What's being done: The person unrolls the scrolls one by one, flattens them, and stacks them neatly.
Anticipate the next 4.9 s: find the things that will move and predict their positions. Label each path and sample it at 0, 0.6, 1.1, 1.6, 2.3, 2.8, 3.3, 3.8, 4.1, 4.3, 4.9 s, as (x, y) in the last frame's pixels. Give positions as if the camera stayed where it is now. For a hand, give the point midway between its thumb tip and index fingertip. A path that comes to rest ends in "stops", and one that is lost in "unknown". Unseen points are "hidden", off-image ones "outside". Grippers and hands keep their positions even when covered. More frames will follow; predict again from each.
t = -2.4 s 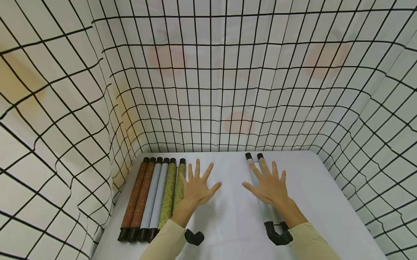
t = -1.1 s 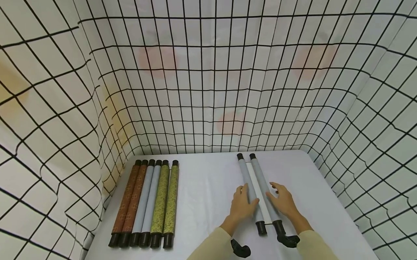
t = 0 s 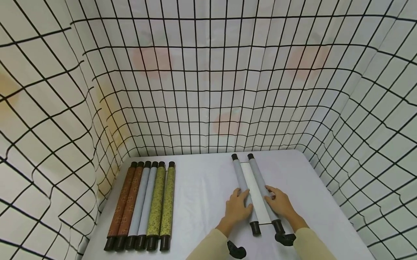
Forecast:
left hand: (252, 195) (251, 197) (249, 197) (247, 198) (243, 199) (239, 199) (237, 199) (235, 200) (228, 199) stops
right hand: (268, 191) (272, 193) (277, 191) (278, 191) (282, 191) (286, 189) (289, 190) (295, 188) (295, 192) (297, 191) (300, 190)

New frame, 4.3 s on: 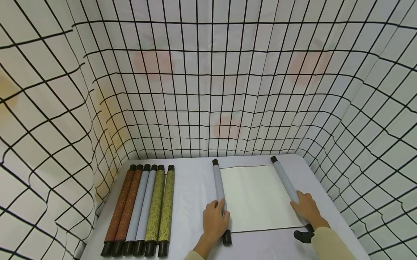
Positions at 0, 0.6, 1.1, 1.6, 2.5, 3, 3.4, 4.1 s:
left hand: (227, 204) (225, 204) (221, 204) (217, 205) (211, 206) (209, 206) (210, 206) (188, 187)
right hand: (298, 196) (301, 195) (305, 192) (308, 195) (316, 195) unknown

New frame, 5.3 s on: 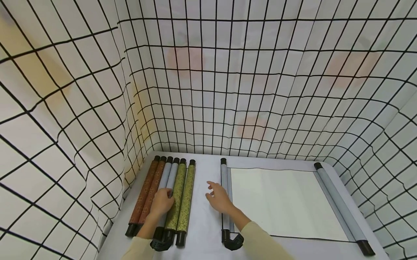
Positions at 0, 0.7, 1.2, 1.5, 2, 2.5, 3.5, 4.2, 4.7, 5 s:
yellow-green patterned scroll: (182, 199) (182, 198) (183, 196) (186, 191) (199, 184) (224, 184) (236, 187) (238, 188) stops
left hand: (176, 193) (180, 194) (180, 193) (182, 187) (199, 181) (223, 180) (232, 181) (230, 183) stops
right hand: (210, 187) (189, 203) (190, 199) (193, 194) (209, 187) (233, 183) (243, 181) (249, 181) (254, 183) (257, 180)

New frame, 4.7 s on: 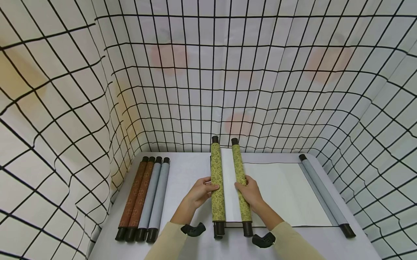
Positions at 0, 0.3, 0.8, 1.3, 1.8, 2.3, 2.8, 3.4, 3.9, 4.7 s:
yellow-green patterned scroll: (229, 185) (230, 184) (232, 184) (234, 185) (235, 185) (236, 186) (239, 186) (242, 187) stops
right hand: (243, 178) (246, 175) (247, 175) (252, 174) (255, 175) (256, 174) (262, 172) (269, 173) (271, 172) (277, 172)

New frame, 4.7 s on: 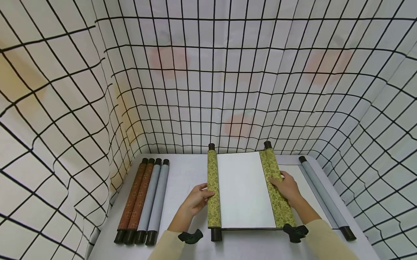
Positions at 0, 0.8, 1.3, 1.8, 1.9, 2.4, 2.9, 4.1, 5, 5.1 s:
left hand: (214, 187) (220, 188) (214, 188) (217, 188) (215, 187) (215, 186) (210, 189) (211, 186) (203, 187) (203, 187)
right hand: (277, 174) (278, 174) (280, 174) (283, 174) (284, 174) (285, 174) (291, 173) (299, 173) stops

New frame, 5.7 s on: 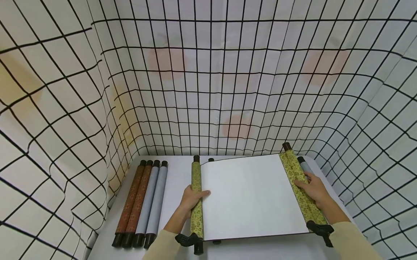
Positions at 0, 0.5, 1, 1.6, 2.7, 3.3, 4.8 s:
left hand: (206, 188) (200, 189) (199, 185) (199, 188) (203, 187) (199, 185) (173, 178)
right hand: (301, 175) (306, 176) (310, 178) (313, 180) (311, 185) (314, 183) (256, 167)

